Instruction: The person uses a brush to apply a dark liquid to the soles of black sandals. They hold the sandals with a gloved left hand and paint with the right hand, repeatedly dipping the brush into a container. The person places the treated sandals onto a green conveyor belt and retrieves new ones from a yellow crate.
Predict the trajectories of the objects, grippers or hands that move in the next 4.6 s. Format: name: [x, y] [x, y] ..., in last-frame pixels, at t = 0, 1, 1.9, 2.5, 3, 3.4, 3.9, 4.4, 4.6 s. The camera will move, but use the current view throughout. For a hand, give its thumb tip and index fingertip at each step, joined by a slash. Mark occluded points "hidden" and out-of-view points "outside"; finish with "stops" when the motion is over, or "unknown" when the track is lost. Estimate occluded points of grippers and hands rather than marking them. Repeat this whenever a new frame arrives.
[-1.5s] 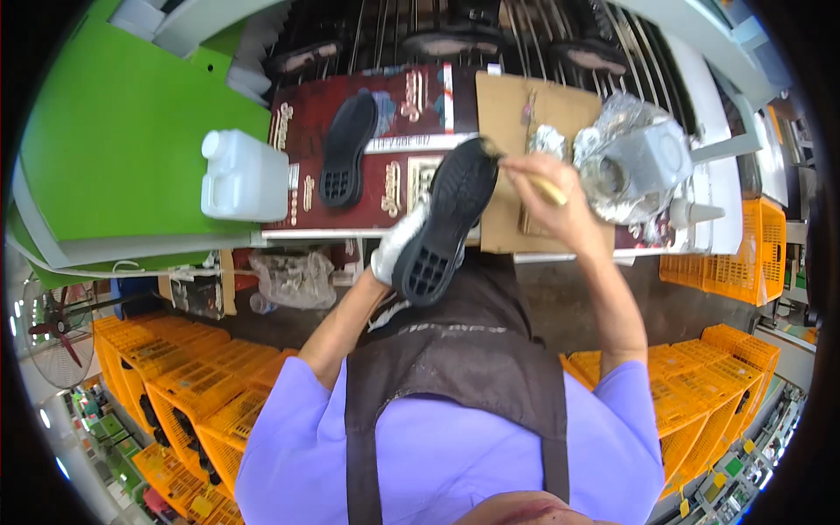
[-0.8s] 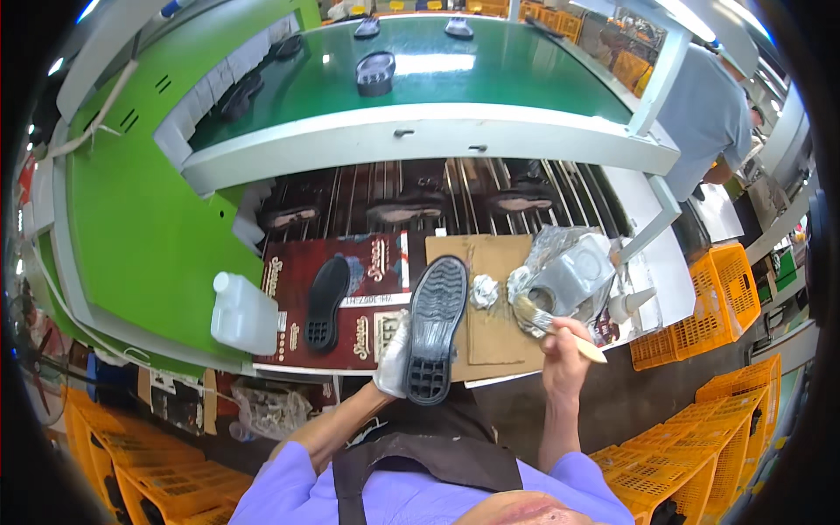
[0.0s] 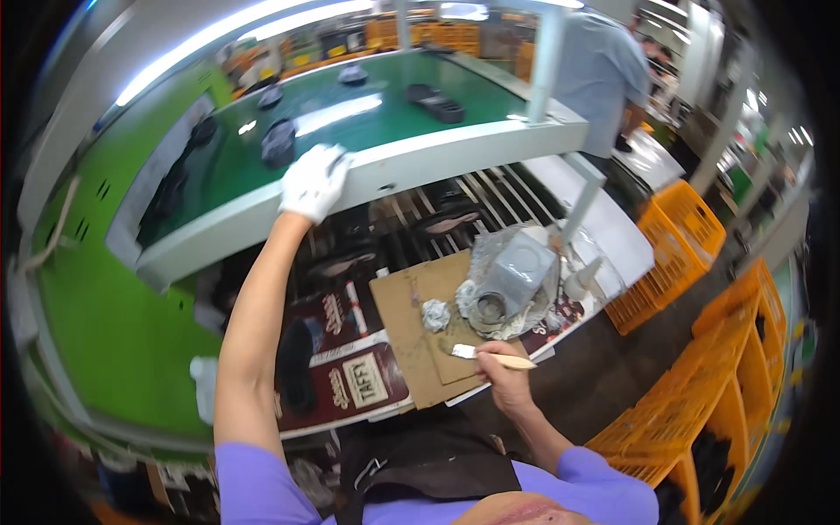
wooden-handled brush: [488, 356] [392, 360] [396, 374] [394, 380] [393, 381] [393, 382] [412, 373] [411, 380] [407, 379]
right hand: [480, 356]/[478, 353] [387, 368]/[380, 358] [392, 377]/[384, 374] [389, 383]/[382, 381] [387, 385]/[381, 381] [389, 386]/[381, 382] [403, 378]/[392, 371] [398, 386]/[388, 381] [394, 386]/[385, 381]

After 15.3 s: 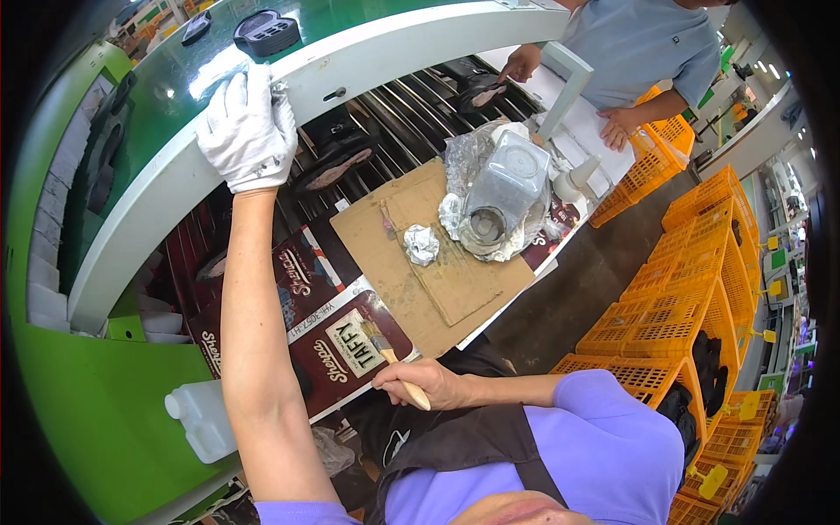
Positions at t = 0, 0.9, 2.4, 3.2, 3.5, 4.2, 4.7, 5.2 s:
wooden-handled brush: [395, 364] [539, 292] [613, 325] [581, 329] [599, 332] hidden hidden hidden
right hand: [388, 391]/[378, 384] [509, 314]/[510, 301] [603, 329]/[601, 320] [569, 331]/[570, 325] [589, 326]/[591, 320] [690, 314]/[676, 312] [722, 267]/[701, 266] [662, 229]/[659, 234]

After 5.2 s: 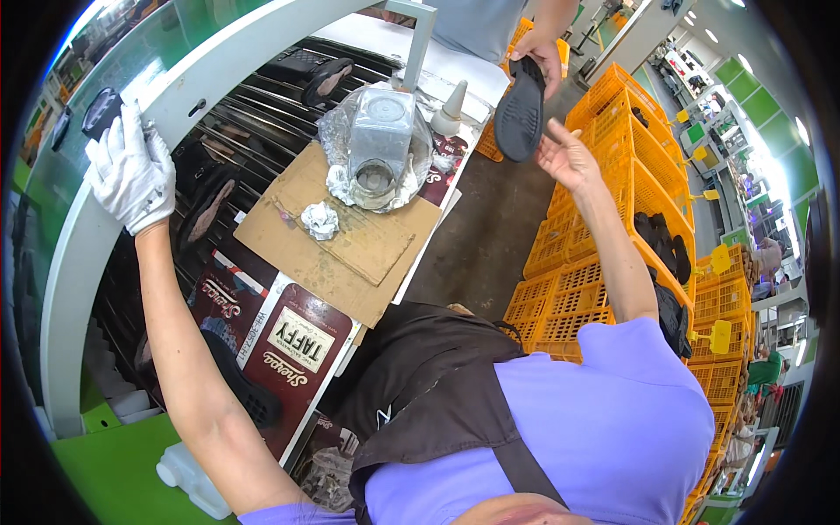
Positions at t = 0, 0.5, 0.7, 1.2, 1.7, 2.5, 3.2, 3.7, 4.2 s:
wooden-handled brush: hidden hidden [574, 158] [453, 210] [396, 158] [405, 151] [416, 158] [436, 171] [379, 246]
black sandal sole: [521, 109] [531, 145] [516, 154] [448, 291] [348, 336] [300, 306] [301, 306] [291, 302] [299, 317]
left hand: [147, 129]/[135, 97] [159, 133]/[140, 98] [152, 131]/[129, 104] [472, 343]/[459, 294] [349, 359]/[355, 337] [310, 340]/[313, 286] [309, 305]/[300, 278] [333, 282]/[315, 266] [354, 278]/[306, 252]
right hand: [551, 121]/[550, 128] [551, 167]/[560, 166] [551, 173]/[570, 164] [468, 260]/[472, 236] [402, 137]/[388, 158] [387, 156]/[390, 159] [400, 160]/[404, 165] [431, 172]/[425, 168] [379, 276]/[369, 241]

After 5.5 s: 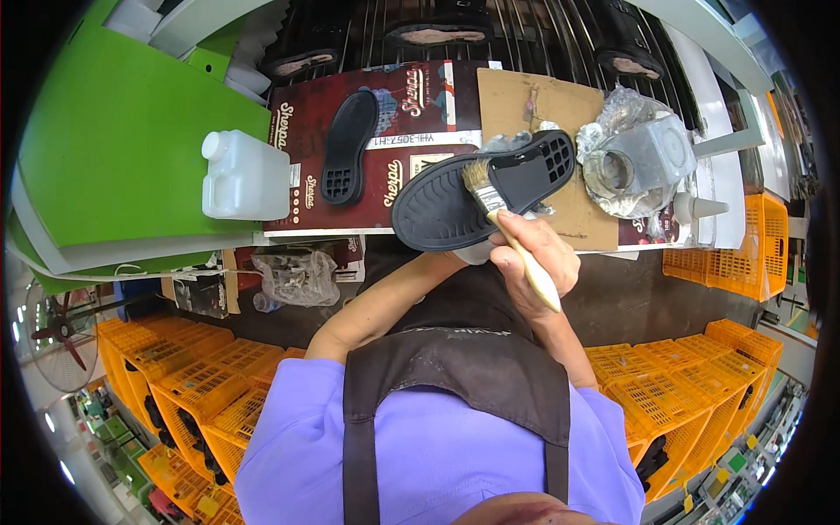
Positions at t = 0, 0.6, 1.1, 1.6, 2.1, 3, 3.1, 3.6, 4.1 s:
wooden-handled brush: [508, 231] [489, 239] [505, 232] [534, 205] [549, 175] [513, 219] [510, 221] [491, 245] [494, 269]
black sandal sole: [483, 192] [498, 200] [489, 220] [505, 238] [494, 232] [466, 214] [463, 211] [448, 192] [452, 212]
left hand: [521, 216]/[519, 197] [521, 246]/[521, 233] [522, 276]/[530, 259] [508, 307]/[530, 275] [479, 276]/[504, 252] [430, 199]/[479, 210] [426, 191]/[477, 199] [415, 171]/[467, 172] [426, 173]/[468, 175]
right hand: [485, 253]/[503, 213] [466, 262]/[479, 225] [493, 250]/[495, 220] [525, 219]/[521, 197] [542, 175]/[533, 164] [508, 219]/[497, 207] [503, 221]/[493, 210] [482, 254]/[473, 240] [490, 287]/[480, 264]

